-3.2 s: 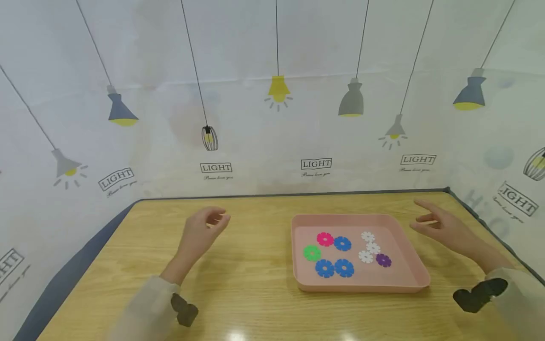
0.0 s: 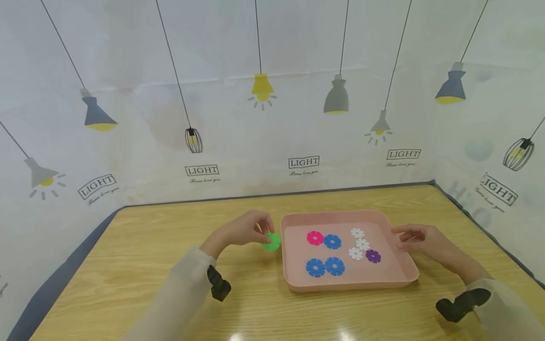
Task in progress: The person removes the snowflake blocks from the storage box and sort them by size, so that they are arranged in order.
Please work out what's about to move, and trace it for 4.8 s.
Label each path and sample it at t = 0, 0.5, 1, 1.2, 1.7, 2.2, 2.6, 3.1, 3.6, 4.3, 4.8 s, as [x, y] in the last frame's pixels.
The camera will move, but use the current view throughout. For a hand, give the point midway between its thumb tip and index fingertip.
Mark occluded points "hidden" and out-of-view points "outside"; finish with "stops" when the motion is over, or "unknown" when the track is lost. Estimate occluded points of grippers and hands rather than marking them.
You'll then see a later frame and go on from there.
green snowflake block: [272, 242] [264, 253] stops
blue snowflake block: [315, 268] [315, 268] [315, 268] [315, 268] [315, 268] [315, 268] [315, 268] [316, 268] [314, 261] [258, 249] [243, 258]
left hand: [274, 234] [265, 245] [264, 249] [265, 244] [298, 236] [318, 248] [318, 257] [315, 261] [315, 253] [260, 239] [245, 248]

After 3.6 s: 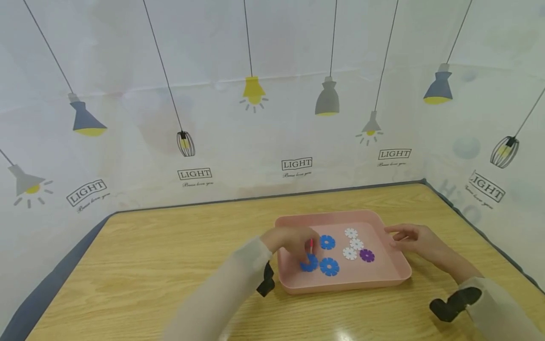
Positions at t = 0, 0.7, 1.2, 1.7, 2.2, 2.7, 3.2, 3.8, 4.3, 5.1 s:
blue snowflake block: [308, 262] [252, 251] [237, 261] stops
left hand: [309, 254] [254, 242] [239, 251] [240, 250] [251, 238] [286, 231] [303, 228] [317, 227] [315, 232] [314, 240]

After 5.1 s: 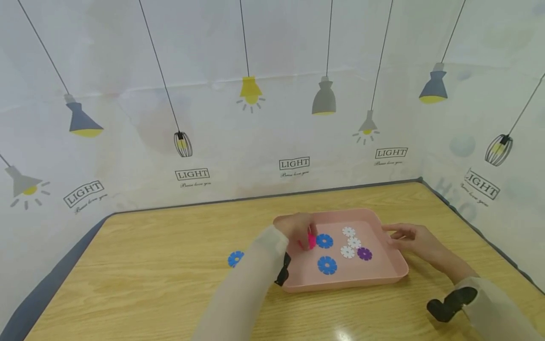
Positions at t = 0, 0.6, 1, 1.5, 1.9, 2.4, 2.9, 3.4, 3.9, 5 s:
pink snowflake block: [307, 241] [303, 239] [295, 234] [261, 246] [219, 259] stops
left hand: [311, 239] [308, 234] [300, 228] [265, 238] [225, 250] [222, 252] [222, 253] [228, 243] [280, 230] [329, 248]

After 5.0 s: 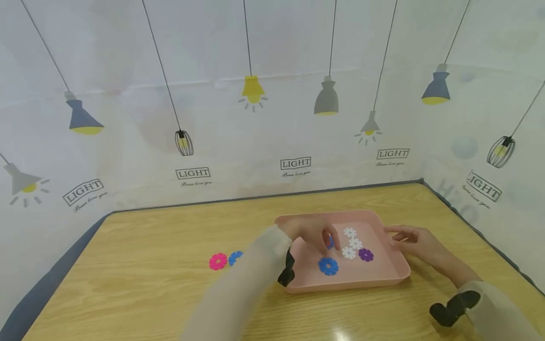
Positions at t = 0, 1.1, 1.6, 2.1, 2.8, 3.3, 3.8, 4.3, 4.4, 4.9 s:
blue snowflake block: [328, 266] [328, 266] [329, 266] [324, 261] [271, 247] [212, 256] [197, 261] stops
left hand: [331, 249] [326, 258] [326, 257] [324, 252] [271, 239] [214, 248] [201, 252] stops

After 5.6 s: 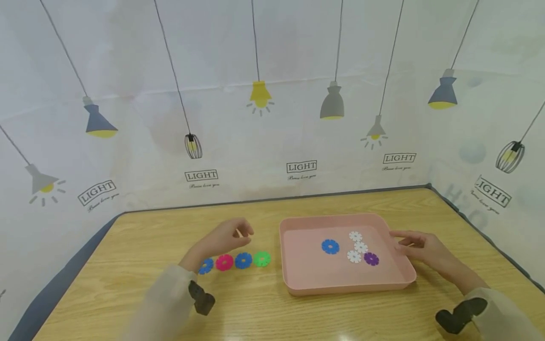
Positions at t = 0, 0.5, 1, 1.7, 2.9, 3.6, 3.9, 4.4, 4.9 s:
blue snowflake block: [330, 246] [330, 246] [330, 246] [330, 246] [327, 247] [305, 240] [280, 242] [224, 252] [182, 266]
left hand: [253, 235] [295, 228] [320, 231] [336, 242] [328, 241] [306, 233] [283, 234] [228, 243] [188, 257]

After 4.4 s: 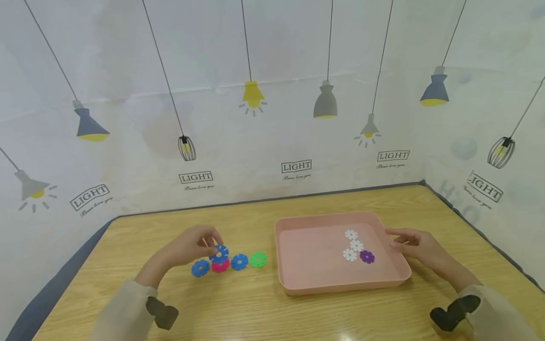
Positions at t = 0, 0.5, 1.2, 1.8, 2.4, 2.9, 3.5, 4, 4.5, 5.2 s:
blue snowflake block: [219, 254] [177, 268] stops
left hand: [223, 245] [183, 259] [183, 263] [186, 257] [251, 235] [299, 231] [332, 232] [346, 242] [349, 249] [342, 251]

